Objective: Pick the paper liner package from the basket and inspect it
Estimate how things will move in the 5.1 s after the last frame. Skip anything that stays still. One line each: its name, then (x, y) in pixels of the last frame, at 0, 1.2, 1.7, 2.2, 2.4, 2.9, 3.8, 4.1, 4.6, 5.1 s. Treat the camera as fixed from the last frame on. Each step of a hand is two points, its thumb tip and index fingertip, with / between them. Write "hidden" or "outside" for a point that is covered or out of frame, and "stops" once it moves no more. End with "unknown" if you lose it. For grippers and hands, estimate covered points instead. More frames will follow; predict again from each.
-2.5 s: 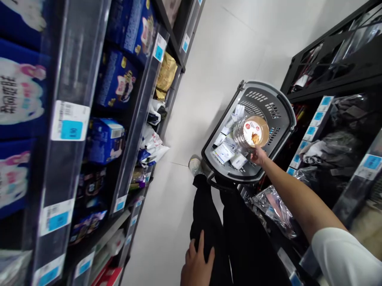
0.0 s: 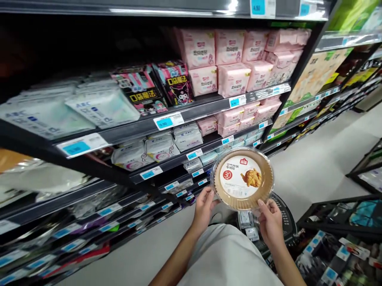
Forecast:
round pack of brown paper liners: (242, 177) (218, 180) (218, 180) (219, 180) (218, 181) (218, 181) (222, 191) (219, 198) (201, 219) (169, 240)
left hand: (214, 190)/(215, 192) (200, 194)/(204, 192) (197, 187)/(201, 185) (199, 189)/(206, 183) (200, 189)/(206, 185) (200, 189)/(207, 184) (205, 195)/(209, 197) (201, 198)/(205, 199) (179, 228)/(183, 232) (147, 251)/(156, 252)
right hand: (260, 201)/(266, 207) (246, 195)/(248, 197) (248, 195)/(247, 195) (246, 193)/(244, 196) (244, 194)/(242, 193) (241, 193)/(240, 194) (239, 200)/(244, 201) (238, 202)/(242, 200) (226, 210)/(228, 206) (199, 223)/(202, 219)

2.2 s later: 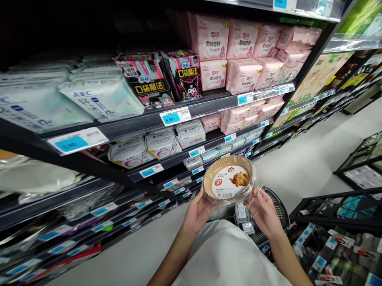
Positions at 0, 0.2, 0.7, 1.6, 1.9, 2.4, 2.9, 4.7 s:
round pack of brown paper liners: (229, 180) (228, 180) (227, 181) (231, 189) (228, 195) (212, 212) (187, 229) (98, 267)
left hand: (204, 187)/(211, 182) (205, 187)/(211, 184) (205, 188)/(211, 183) (209, 194)/(213, 195) (205, 197)/(208, 198) (186, 227)/(188, 231) (153, 252)/(161, 253) unknown
right hand: (257, 193)/(253, 195) (254, 193)/(251, 192) (252, 192)/(249, 193) (246, 199)/(249, 199) (244, 201)/(247, 198) (231, 208)/(232, 204) (206, 222)/(208, 218) outside

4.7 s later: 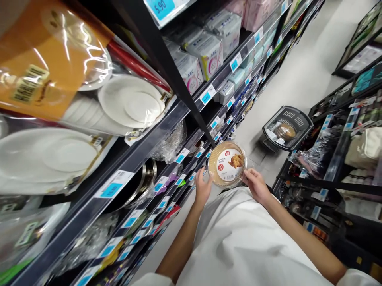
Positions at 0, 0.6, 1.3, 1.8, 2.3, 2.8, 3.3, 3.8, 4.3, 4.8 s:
right hand: (245, 171)/(247, 177) (252, 170)/(254, 175) (238, 173)/(239, 166) (229, 177)/(234, 163) (231, 176)/(235, 163) (236, 175)/(241, 158) (235, 176)/(241, 159) (234, 180)/(243, 155) (238, 180)/(248, 155) (240, 175)/(249, 158)

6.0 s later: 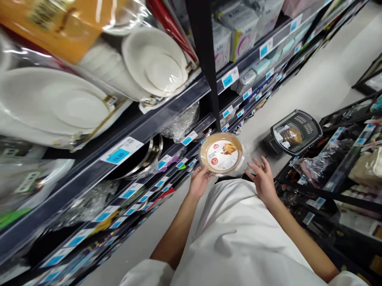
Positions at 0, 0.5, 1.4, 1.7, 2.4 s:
round pack of brown paper liners: (221, 154) (203, 140) (186, 141) (196, 150) (223, 151)
left hand: (209, 165)/(206, 167) (190, 149)/(189, 151) (175, 149)/(179, 145) (187, 165)/(187, 166) (198, 159)/(201, 161)
right hand: (254, 165)/(261, 157) (269, 169)/(271, 164) (257, 174)/(256, 171) (251, 173)/(249, 172) (232, 159)/(240, 163)

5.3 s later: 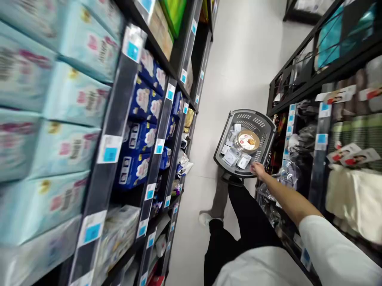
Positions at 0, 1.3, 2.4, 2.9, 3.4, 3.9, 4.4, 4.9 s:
round pack of brown paper liners: (248, 141) (243, 151) outside outside outside outside outside outside
right hand: (252, 162)/(252, 164) (247, 160)/(251, 161) outside outside outside outside outside outside

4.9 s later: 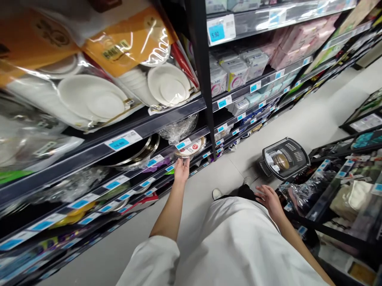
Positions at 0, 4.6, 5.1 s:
right hand: (262, 186)/(263, 187) (279, 164)/(279, 164) (281, 163)/(282, 163)

